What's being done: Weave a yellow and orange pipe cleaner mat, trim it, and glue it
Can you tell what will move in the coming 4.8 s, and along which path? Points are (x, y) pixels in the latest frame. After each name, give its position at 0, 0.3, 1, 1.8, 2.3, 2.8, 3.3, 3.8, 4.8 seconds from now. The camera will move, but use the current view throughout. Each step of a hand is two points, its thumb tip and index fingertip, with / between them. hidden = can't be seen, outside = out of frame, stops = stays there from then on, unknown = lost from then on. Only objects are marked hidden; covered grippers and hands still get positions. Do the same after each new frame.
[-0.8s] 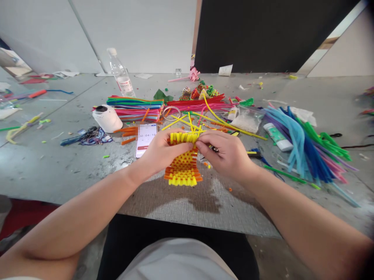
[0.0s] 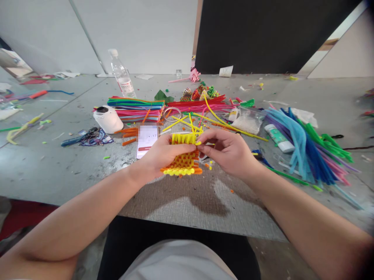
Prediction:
yellow and orange woven pipe cleaner mat: (183, 156) (182, 155) (180, 165) (180, 156) (180, 158) (184, 158) (184, 161) (184, 162) (183, 153)
left hand: (202, 148)/(198, 144) (198, 148)/(197, 143) (203, 156)/(195, 152) (195, 146)/(189, 140) (198, 152)/(188, 144) (199, 148)/(188, 137) (198, 154)/(187, 144) (199, 154)/(193, 148) (197, 145)/(189, 129)
right hand: (198, 146)/(198, 144) (204, 152)/(191, 154) (196, 153)/(197, 149) (195, 146)/(195, 150) (193, 154)/(194, 153) (200, 146)/(201, 150) (197, 144)/(198, 149) (197, 145)/(197, 152) (198, 144)/(198, 149)

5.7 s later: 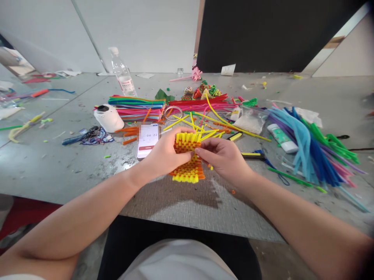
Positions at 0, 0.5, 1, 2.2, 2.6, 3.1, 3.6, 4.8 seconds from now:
yellow and orange woven pipe cleaner mat: (188, 158) (184, 149) (186, 155) (185, 153) (191, 153) (184, 150) (185, 150) (185, 145)
left hand: (193, 154)/(194, 135) (196, 144)/(186, 124) (193, 149)/(188, 133) (194, 148)/(184, 131) (191, 152)/(188, 131) (194, 148)/(183, 127) (193, 151)/(181, 122) (193, 146)/(181, 125)
right hand: (193, 149)/(198, 154) (199, 143)/(198, 147) (194, 150)/(196, 155) (196, 150)/(197, 148) (193, 148)/(195, 150) (198, 147)/(198, 151) (197, 150)/(196, 150) (196, 147)/(194, 149)

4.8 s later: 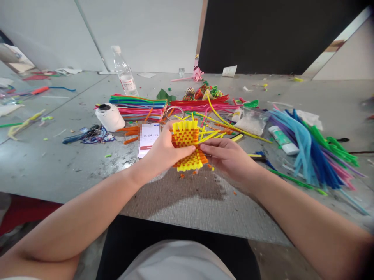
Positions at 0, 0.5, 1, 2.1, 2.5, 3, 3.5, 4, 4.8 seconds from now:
yellow and orange woven pipe cleaner mat: (188, 145) (187, 151) (192, 153) (188, 151) (194, 153) (188, 147) (188, 149) (193, 153) (187, 152)
left hand: (195, 147)/(183, 125) (191, 151)/(181, 128) (194, 154)/(187, 128) (191, 151)/(182, 123) (196, 155)/(188, 125) (199, 148)/(198, 142) (193, 148)/(186, 138) (196, 155)/(192, 136) (195, 151)/(188, 137)

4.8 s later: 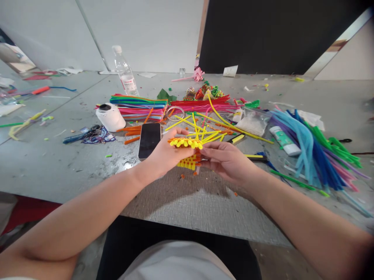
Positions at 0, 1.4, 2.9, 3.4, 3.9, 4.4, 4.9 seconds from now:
yellow and orange woven pipe cleaner mat: (188, 152) (188, 149) (187, 143) (195, 146) (194, 144) (186, 143) (190, 144)
left hand: (196, 151)/(189, 137) (198, 151)/(194, 142) (203, 150)/(201, 145) (195, 153)/(188, 136) (200, 154)/(187, 134) (196, 153)/(191, 143) (199, 155)/(193, 143)
right hand: (199, 150)/(198, 152) (196, 150)/(196, 158) (204, 149)/(198, 152) (198, 150)/(196, 156) (196, 149)/(198, 160) (199, 152)/(193, 153) (197, 151)/(197, 155)

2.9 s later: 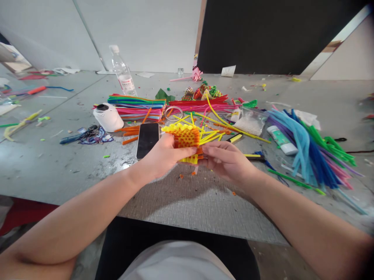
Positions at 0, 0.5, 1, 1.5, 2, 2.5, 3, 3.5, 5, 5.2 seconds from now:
yellow and orange woven pipe cleaner mat: (185, 143) (193, 146) (193, 144) (184, 143) (189, 144) (184, 139) (186, 141) (189, 141) (195, 144) (197, 141)
left hand: (202, 150)/(199, 145) (193, 153)/(186, 137) (198, 154)/(185, 134) (194, 153)/(190, 143) (198, 155)/(192, 143) (199, 150)/(196, 142) (196, 153)/(189, 138) (196, 154)/(193, 141) (186, 140)/(187, 140) (195, 142)/(186, 130)
right hand: (202, 149)/(197, 152) (196, 150)/(194, 156) (194, 149)/(196, 161) (197, 152)/(191, 153) (195, 151)/(195, 155) (202, 149)/(198, 152) (195, 152)/(195, 156) (193, 155)/(198, 154) (201, 145)/(202, 142) (198, 145)/(200, 143)

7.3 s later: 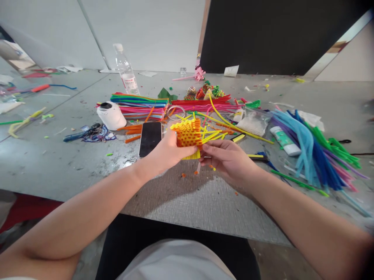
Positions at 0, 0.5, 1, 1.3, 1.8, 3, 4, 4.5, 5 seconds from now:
yellow and orange woven pipe cleaner mat: (189, 138) (191, 139) (190, 138) (189, 143) (192, 143) (197, 144) (198, 145) (193, 145) (190, 146)
left hand: (203, 148)/(200, 138) (198, 146)/(197, 131) (202, 146)/(196, 135) (200, 151)/(200, 145) (203, 151)/(202, 147) (199, 151)/(196, 142) (201, 150)/(193, 141) (207, 146)/(204, 142) (203, 146)/(205, 146)

